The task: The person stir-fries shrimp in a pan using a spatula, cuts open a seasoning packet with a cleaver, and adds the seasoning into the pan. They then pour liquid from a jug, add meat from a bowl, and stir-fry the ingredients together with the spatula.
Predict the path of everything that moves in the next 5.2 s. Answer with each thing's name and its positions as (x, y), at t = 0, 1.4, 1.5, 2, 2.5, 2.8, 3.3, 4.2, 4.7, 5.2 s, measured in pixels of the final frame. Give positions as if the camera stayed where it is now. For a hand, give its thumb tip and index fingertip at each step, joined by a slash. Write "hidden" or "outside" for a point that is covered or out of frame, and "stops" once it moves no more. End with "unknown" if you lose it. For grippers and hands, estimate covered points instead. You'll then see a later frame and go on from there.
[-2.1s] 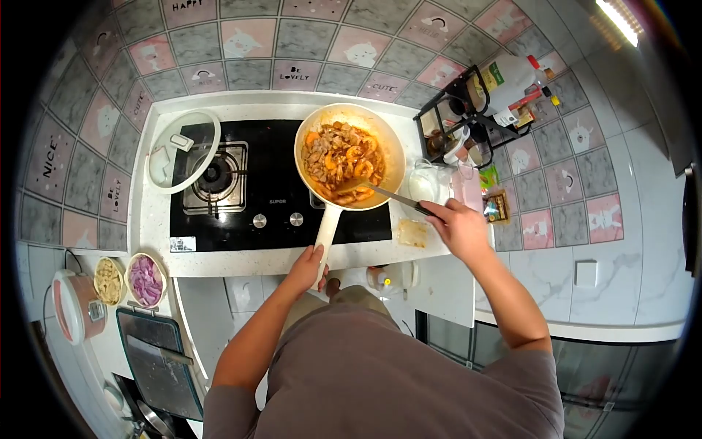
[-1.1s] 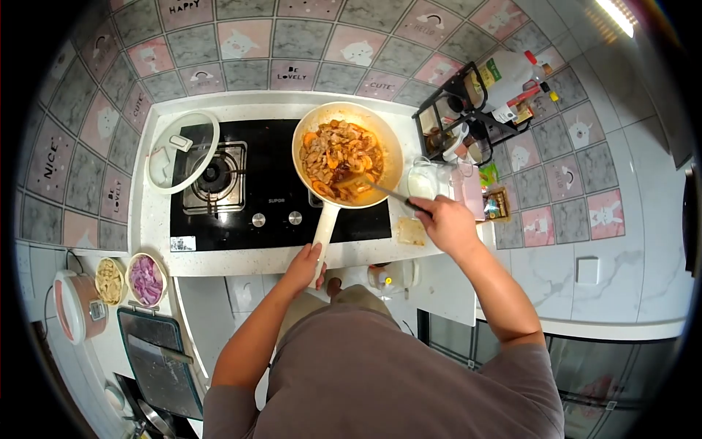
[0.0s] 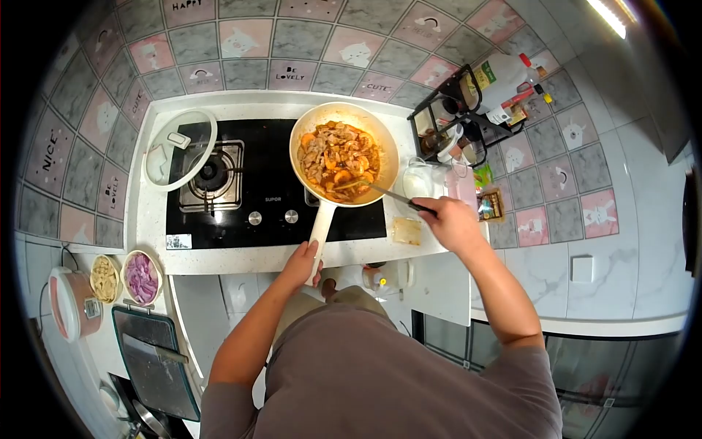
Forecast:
black-handled spatula: (384, 192) (400, 170) (391, 170) (403, 154) (391, 186) (384, 162) (413, 156) (395, 152) (393, 173) (382, 155)
right hand: (424, 215)/(419, 203) (434, 180)/(435, 182) (414, 177)/(415, 185) (446, 171)/(447, 162) (419, 186)/(422, 193) (408, 175)/(411, 171) (448, 166)/(448, 157) (443, 161)/(441, 149) (424, 179)/(425, 181) (434, 173)/(428, 158)

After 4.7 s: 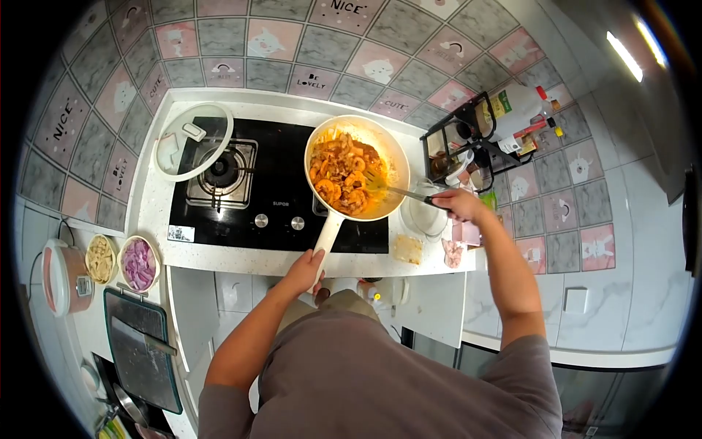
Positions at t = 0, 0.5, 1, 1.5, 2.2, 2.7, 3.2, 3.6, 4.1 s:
black-handled spatula: (404, 192) (396, 174) (391, 209) (396, 194) (396, 163) (408, 203) (393, 165) (369, 160) (400, 173)
right hand: (433, 201)/(433, 203) (444, 196)/(440, 181) (437, 244)/(432, 227) (431, 222)/(427, 208) (425, 198)/(422, 182) (457, 232)/(450, 217) (441, 185)/(435, 179) (412, 180)/(406, 174) (447, 184)/(438, 171)

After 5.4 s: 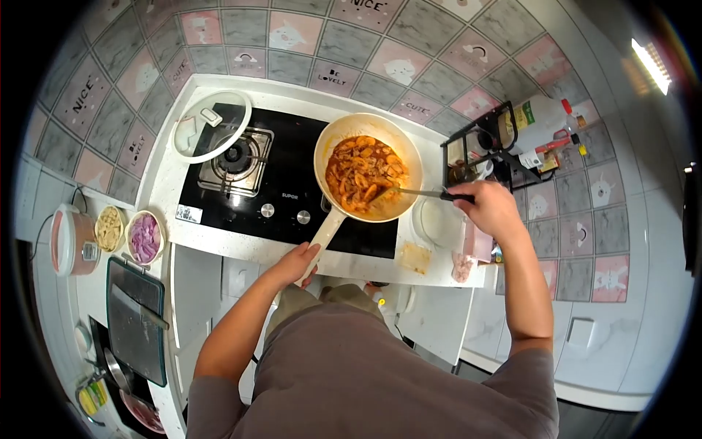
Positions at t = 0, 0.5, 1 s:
black-handled spatula: (418, 192) (379, 184) (416, 201)
right hand: (462, 205)/(458, 194) (416, 214)/(413, 200) (463, 221)/(455, 207)

